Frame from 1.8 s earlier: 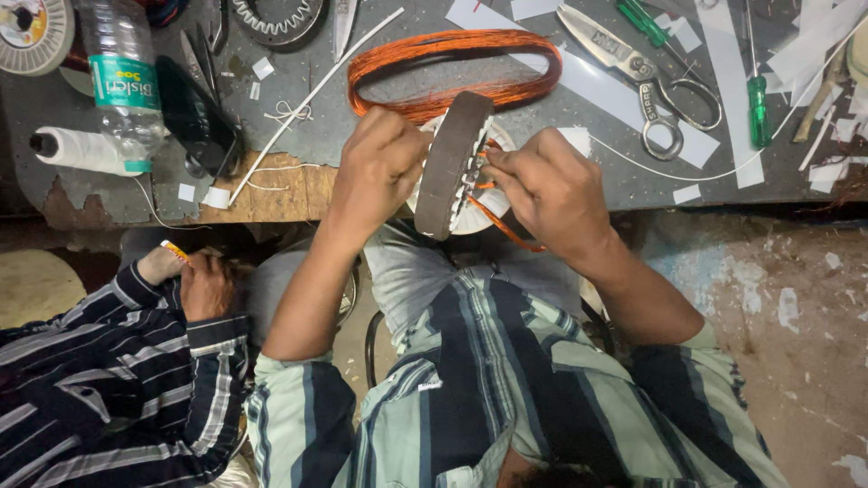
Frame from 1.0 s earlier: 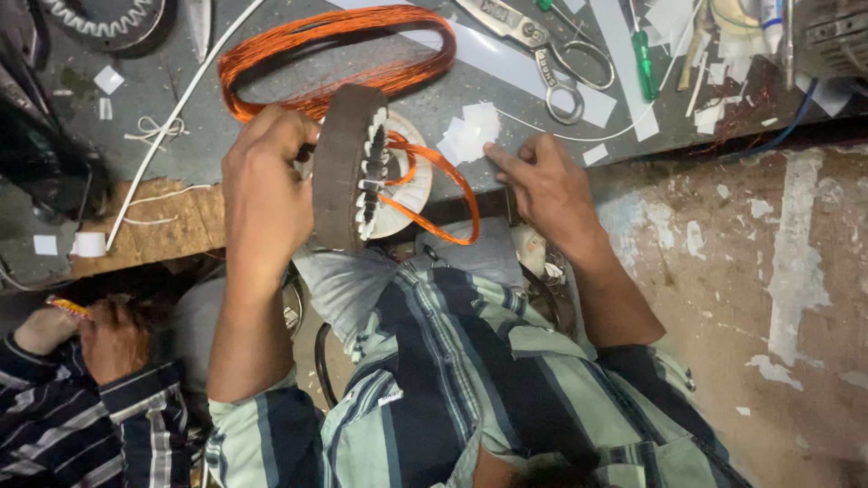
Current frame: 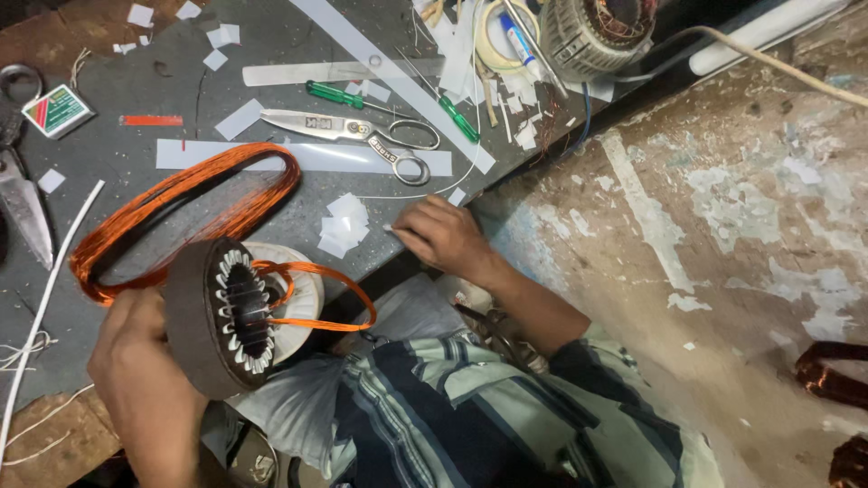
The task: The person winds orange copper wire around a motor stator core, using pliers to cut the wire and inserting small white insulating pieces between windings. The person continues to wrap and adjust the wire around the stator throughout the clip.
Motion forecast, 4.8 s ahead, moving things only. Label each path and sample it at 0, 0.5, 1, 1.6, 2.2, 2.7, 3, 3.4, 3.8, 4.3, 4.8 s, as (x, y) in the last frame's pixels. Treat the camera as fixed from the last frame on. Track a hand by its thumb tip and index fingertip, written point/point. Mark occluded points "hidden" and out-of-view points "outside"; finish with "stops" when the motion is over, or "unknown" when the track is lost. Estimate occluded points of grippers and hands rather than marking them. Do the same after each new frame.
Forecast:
dark ring-shaped stator core: (221, 317) (221, 324) (221, 313) (217, 300) (216, 292) (221, 286) (179, 331) (187, 340) (188, 326) (201, 327) (201, 327)
small orange copper wire coil: (319, 296) (318, 302) (300, 302) (290, 303) (294, 320) (307, 299) (288, 294) (298, 328) (288, 326) (303, 333) (304, 311)
small white insulating piece: (389, 228) (363, 198) (354, 200) (277, 265) (232, 272) hidden hidden hidden hidden hidden hidden
left hand: (203, 316)/(179, 316) (177, 324)/(170, 305) (188, 318)/(169, 311) (181, 305)/(162, 303) (175, 305)/(167, 294) (174, 305)/(165, 291) (227, 378)/(109, 349) (239, 357)/(99, 395) (254, 330)/(158, 412) (297, 360)/(213, 382) (315, 358)/(297, 348)
right hand: (398, 235)/(401, 227) (372, 202)/(370, 195) (361, 214)/(352, 185) (304, 272)/(292, 262) (248, 285)/(247, 274) (247, 261)/(279, 247) (292, 299)/(271, 248) (306, 313)/(282, 287) (297, 293)/(297, 296) (359, 331)/(310, 325) (336, 284)/(322, 258)

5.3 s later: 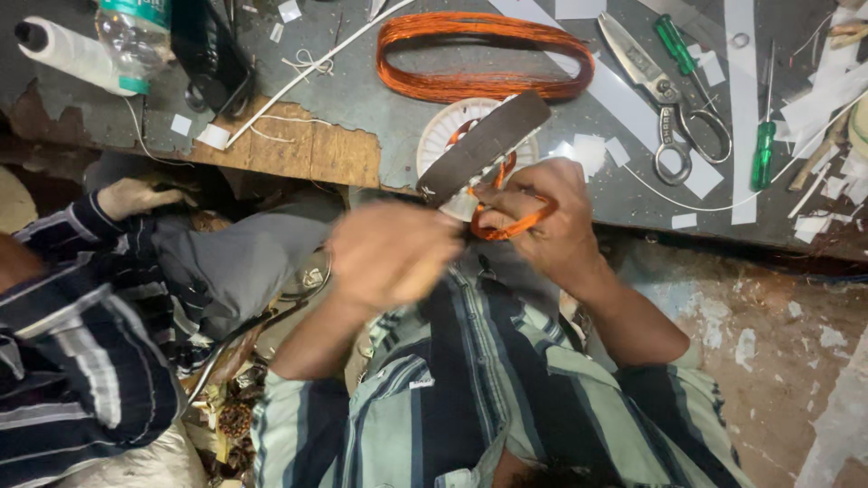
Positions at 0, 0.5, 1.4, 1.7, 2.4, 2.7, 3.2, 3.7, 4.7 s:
small orange copper wire coil: (510, 206) (509, 163) (501, 150) (504, 156) (488, 157) (503, 161) (493, 167) stops
small white insulating piece: (617, 150) (617, 150) (617, 150) (617, 150) (617, 150) (617, 150) (617, 150) (608, 182) (539, 219)
left hand: (458, 239)/(451, 227) (442, 169)/(428, 102) (439, 160)/(446, 134) (454, 153)/(458, 137) (434, 166)/(440, 153) (427, 192)/(437, 167) (450, 234)/(432, 181) (456, 233)/(433, 185) (451, 229)/(442, 168)
right hand: (482, 215)/(481, 190) (495, 200)/(499, 174) (485, 185)/(493, 170) (486, 193)/(493, 179) (485, 193)/(495, 188) (487, 197)/(495, 191) (599, 200)/(610, 164) (592, 233)/(607, 197) (541, 223)/(545, 215)

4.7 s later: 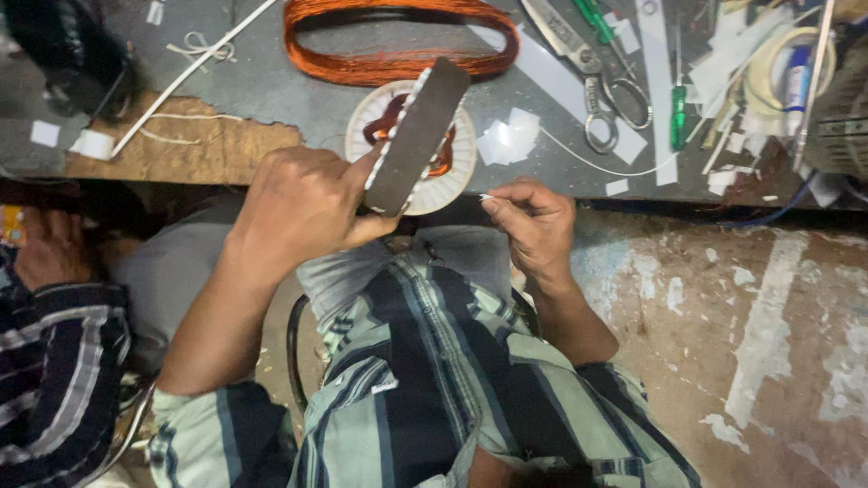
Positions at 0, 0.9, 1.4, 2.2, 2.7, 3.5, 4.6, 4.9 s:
dark ring-shaped stator core: (416, 137) (420, 126) (418, 135) (405, 123) (418, 128) (414, 127) stops
small orange copper wire coil: (434, 152) (437, 136) (439, 144) (428, 138) (407, 143) (440, 152) (437, 159) (433, 162)
small white insulating piece: (486, 198) (429, 164) (428, 171) hidden hidden hidden hidden hidden
left hand: (395, 220)/(376, 155) (399, 216)/(386, 146) (398, 216)/(384, 150) (358, 214)/(331, 106) (356, 122)/(364, 84) (383, 139)/(393, 111) (374, 142)/(389, 120) (377, 153)/(390, 131)
right hand: (488, 202)/(491, 194) (435, 179)/(437, 162) (435, 177)/(435, 158) (453, 140)/(460, 129) (437, 142)/(446, 106) (480, 138)/(469, 116) (449, 150)/(444, 131) (451, 171)/(438, 155)

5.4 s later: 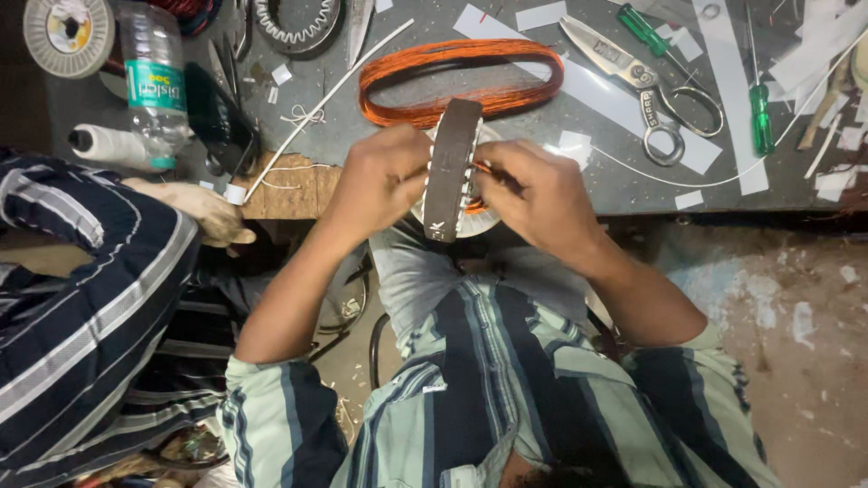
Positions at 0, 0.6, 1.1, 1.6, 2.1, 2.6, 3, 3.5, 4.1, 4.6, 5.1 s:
small orange copper wire coil: (475, 190) (482, 187) (486, 184) (488, 187) (480, 191) (482, 174) (486, 176) (485, 179) (484, 177) stops
large steel scissors: (642, 79) (642, 79) (642, 79) (642, 79) (642, 79) (642, 79) (642, 79) (649, 75) (644, 44) stops
small white insulating piece: hidden hidden hidden hidden (597, 132) (597, 132) (583, 133) (616, 130) (626, 146) (625, 147) (623, 159)
thin white insulating sleeve: (723, 180) (723, 180) (723, 180) (723, 180) (723, 180) (723, 180) (723, 180) (731, 174) (724, 182) (768, 173) (714, 165)
left hand: (432, 174)/(438, 155) (425, 176)/(431, 150) (431, 184)/(445, 163) (423, 180)/(432, 157) (433, 161)/(431, 142) (443, 139)/(429, 131) (438, 146)/(427, 137) (431, 151)/(424, 136) stops
right hand: (481, 181)/(481, 159) (490, 172)/(497, 157) (493, 167)/(501, 155) (495, 172)/(503, 157) (498, 176)/(506, 163) (552, 176)/(553, 167) (622, 169)/(596, 137) (661, 156)/(671, 152) (648, 162)/(629, 143) (700, 136)/(699, 136) (615, 201)/(618, 168)

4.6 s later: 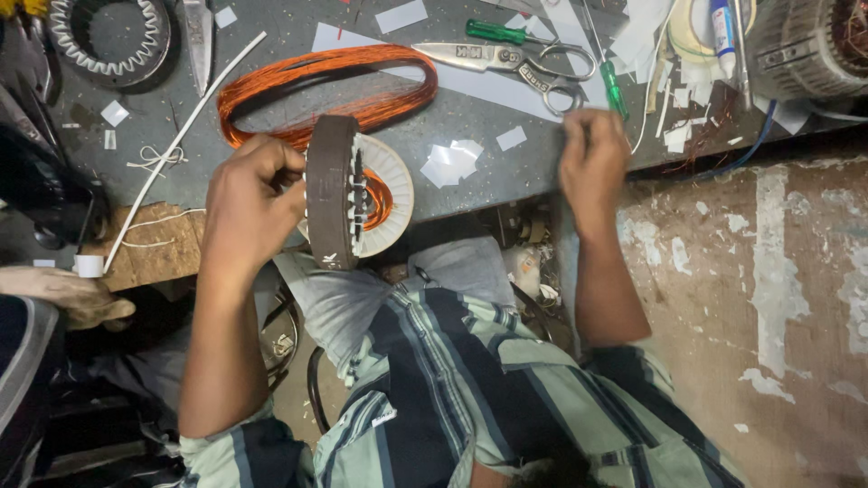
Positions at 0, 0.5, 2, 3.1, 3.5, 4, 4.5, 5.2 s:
dark ring-shaped stator core: (334, 192) (331, 192) (348, 185) (349, 188) (353, 184) (352, 180) (349, 183) (363, 186)
small white insulating piece: (511, 138) (512, 149) (381, 179) (377, 182) (378, 180) (374, 162) hidden hidden
thin white insulating sleeve: (633, 146) (602, 147) stops
left hand: (309, 181)/(297, 172) (308, 182)/(296, 173) (314, 179)/(310, 174) (324, 173)/(318, 172) (325, 172)/(322, 170) (324, 168)/(327, 161) (322, 173)/(329, 161) (317, 222)/(306, 180)
right hand: (573, 118)/(572, 118) (513, 193)/(509, 161) (385, 190)/(383, 182) (385, 190)/(388, 182) (379, 188)/(384, 181) (391, 169)/(390, 165) (384, 171)/(374, 128) (423, 183)/(424, 126)

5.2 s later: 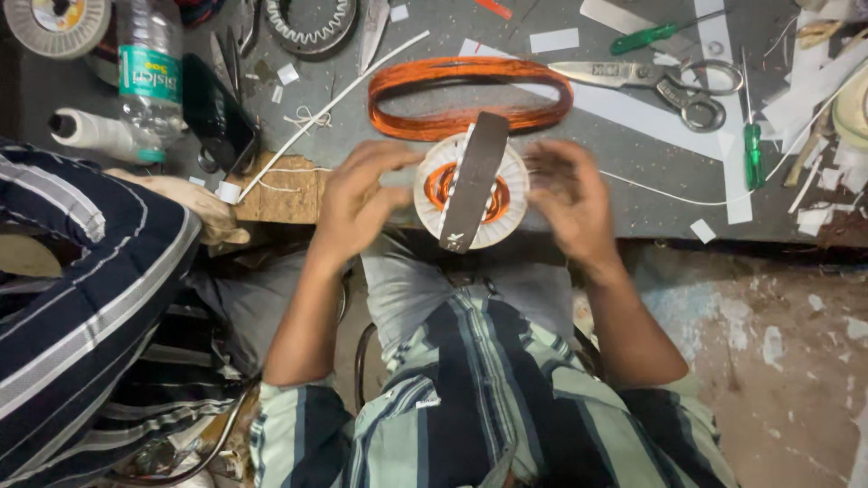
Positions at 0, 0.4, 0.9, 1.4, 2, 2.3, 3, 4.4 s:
dark ring-shaped stator core: (473, 182) (477, 182) (493, 181) (490, 189) (494, 190) (481, 190) (483, 193) (454, 243)
small orange copper wire coil: (469, 192) (495, 210) (496, 224) (498, 227) (508, 230) (497, 237) (500, 248) (479, 301)
left hand: (424, 204)/(425, 165) (446, 239)/(452, 201) (478, 240)/(465, 202) (454, 243)/(440, 202) (469, 255)/(452, 207) (469, 257)/(459, 227) (481, 262)/(451, 247) (439, 314)/(435, 284)
right hand: (525, 192)/(540, 139) (499, 220)/(493, 195) (506, 241)/(521, 219) (532, 233)/(531, 224) (500, 281)/(522, 208) (483, 270)/(505, 220) (480, 276)/(517, 262) (486, 328)/(493, 286)

